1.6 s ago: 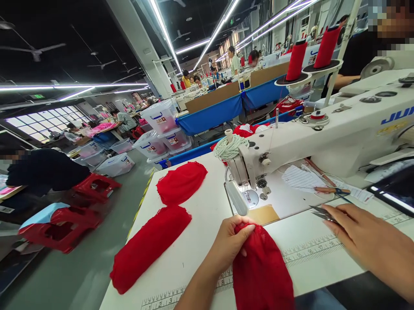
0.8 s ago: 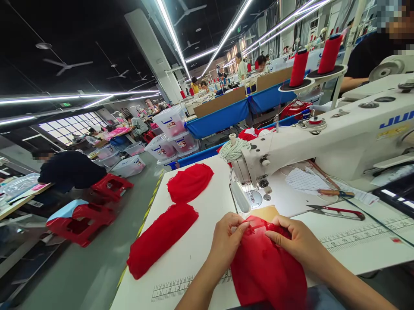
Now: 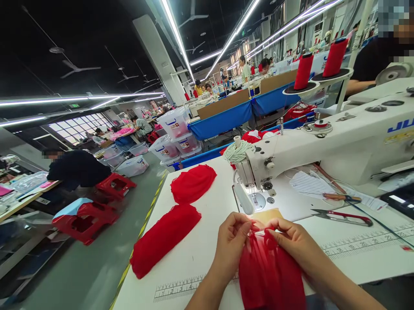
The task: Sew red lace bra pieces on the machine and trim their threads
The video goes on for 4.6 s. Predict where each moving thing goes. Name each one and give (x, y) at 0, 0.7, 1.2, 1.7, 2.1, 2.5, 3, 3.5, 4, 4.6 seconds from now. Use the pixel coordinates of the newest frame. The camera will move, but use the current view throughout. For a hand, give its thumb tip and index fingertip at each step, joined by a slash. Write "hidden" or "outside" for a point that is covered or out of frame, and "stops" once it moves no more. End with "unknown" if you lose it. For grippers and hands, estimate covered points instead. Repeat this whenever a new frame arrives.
red lace bra piece: (270, 271) (274, 270) (273, 271) (272, 271) (279, 270) (277, 246) (274, 236) (276, 234) stops
left hand: (254, 221)/(251, 229) (260, 230)/(255, 233) (271, 243)/(262, 240) (267, 229)/(259, 232) (263, 232)/(258, 236) (254, 208)/(255, 211) (253, 206)/(257, 203) (267, 233)/(257, 208) (269, 232)/(259, 206) (267, 229)/(258, 203)
right hand: (265, 229)/(264, 233) (267, 231)/(264, 241) (271, 234)/(266, 238) (264, 237)/(267, 240) (270, 236)/(274, 239) (270, 210)/(266, 218) (272, 208)/(260, 209) (273, 204)/(273, 214) (273, 201)/(275, 213) (271, 200)/(271, 209)

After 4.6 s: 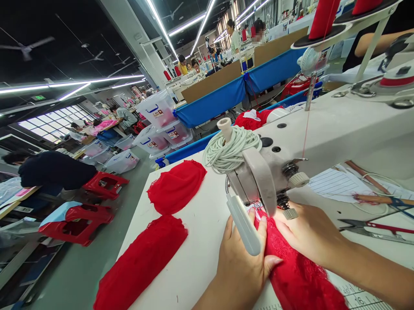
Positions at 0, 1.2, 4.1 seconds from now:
red lace bra piece: (298, 269) (301, 273) (307, 271)
right hand: (283, 214)/(283, 227) (282, 214)/(281, 225) (283, 198)/(278, 209)

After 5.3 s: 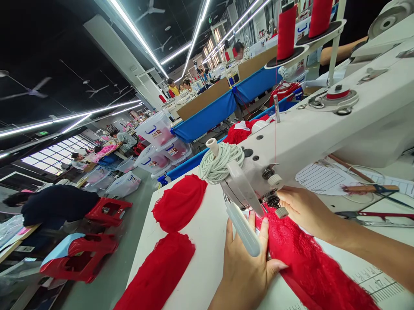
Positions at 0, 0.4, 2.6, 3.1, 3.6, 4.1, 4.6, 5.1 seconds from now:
red lace bra piece: (308, 262) (306, 261) (309, 263) (308, 260) (308, 261) (312, 266) (341, 300) outside
left hand: (289, 269)/(266, 220) (288, 266)/(266, 221) (282, 261)/(267, 219) (279, 259)/(267, 219) (280, 261)/(267, 220) (281, 260)/(267, 220) (305, 300)/(282, 249) (284, 265)/(293, 299)
right hand: (276, 197)/(277, 209) (284, 214)/(282, 225) (280, 214)/(280, 223) (274, 196)/(286, 209) (277, 197)/(283, 211) (278, 205)/(277, 213) (287, 233)/(289, 239) (304, 302)/(294, 308)

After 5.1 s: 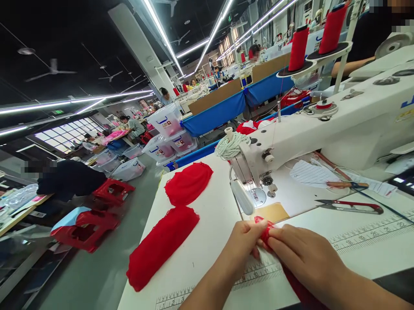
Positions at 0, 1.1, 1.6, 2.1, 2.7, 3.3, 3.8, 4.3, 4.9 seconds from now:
red lace bra piece: (290, 274) (292, 257) (292, 248) (291, 247) (290, 251) (290, 252) (283, 245) (283, 247) (297, 243)
red-handled thread snips: (350, 206) (350, 206) (350, 206) (339, 214) (277, 219) (293, 233) (313, 209) (331, 206) (331, 206)
left hand: (268, 220)/(271, 243) (273, 220)/(278, 216) (273, 219)/(274, 219) (264, 212)/(258, 223) (267, 212)/(274, 214) (269, 215)/(277, 216) (266, 215)/(264, 232) (264, 218)/(264, 208) (273, 232)/(276, 233)
right hand: (277, 240)/(270, 246) (281, 216)/(269, 213) (303, 210)/(299, 208) (332, 219)/(320, 212) (286, 220)/(274, 207) (288, 226)/(284, 233) (311, 211)/(305, 199) (291, 256)/(279, 234) (281, 199)/(280, 207)

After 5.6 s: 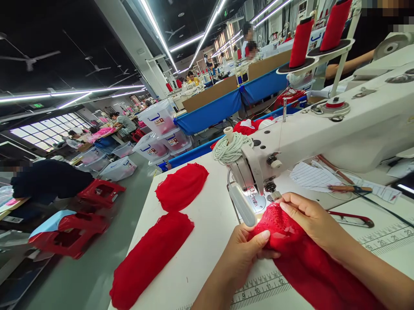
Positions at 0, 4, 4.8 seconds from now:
red lace bra piece: hidden outside (270, 282)
left hand: (274, 231)/(282, 232) outside/(218, 301) (263, 236)/(262, 232)
right hand: (278, 202)/(281, 214) outside/(241, 267) (273, 233)/(262, 235)

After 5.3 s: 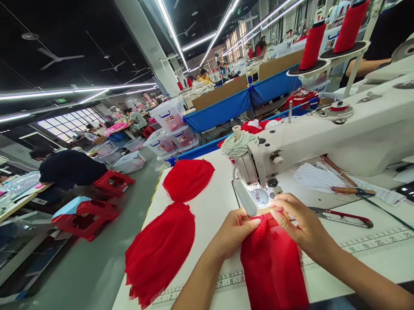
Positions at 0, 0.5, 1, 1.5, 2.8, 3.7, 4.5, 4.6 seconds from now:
red lace bra piece: (272, 261) (269, 257) (271, 262) (271, 264) (247, 225) (263, 259) (272, 262) (274, 262)
red-handled thread snips: (340, 217) (329, 214) (328, 222) (278, 222) (300, 259) (290, 228) (297, 233) (297, 233)
left hand: (265, 221)/(262, 227) (262, 215)/(261, 220) (260, 216)/(257, 221) (260, 218)/(257, 229) (226, 193)/(228, 200) (262, 230)/(263, 226) (259, 217)/(244, 226) (260, 217)/(245, 227)
right hand: (273, 211)/(266, 209) (321, 218)/(312, 208) (322, 225)/(316, 220) (281, 226)/(277, 219) (296, 250)/(291, 252) (271, 223)/(262, 213) (281, 232)/(280, 235) (284, 231)/(283, 235)

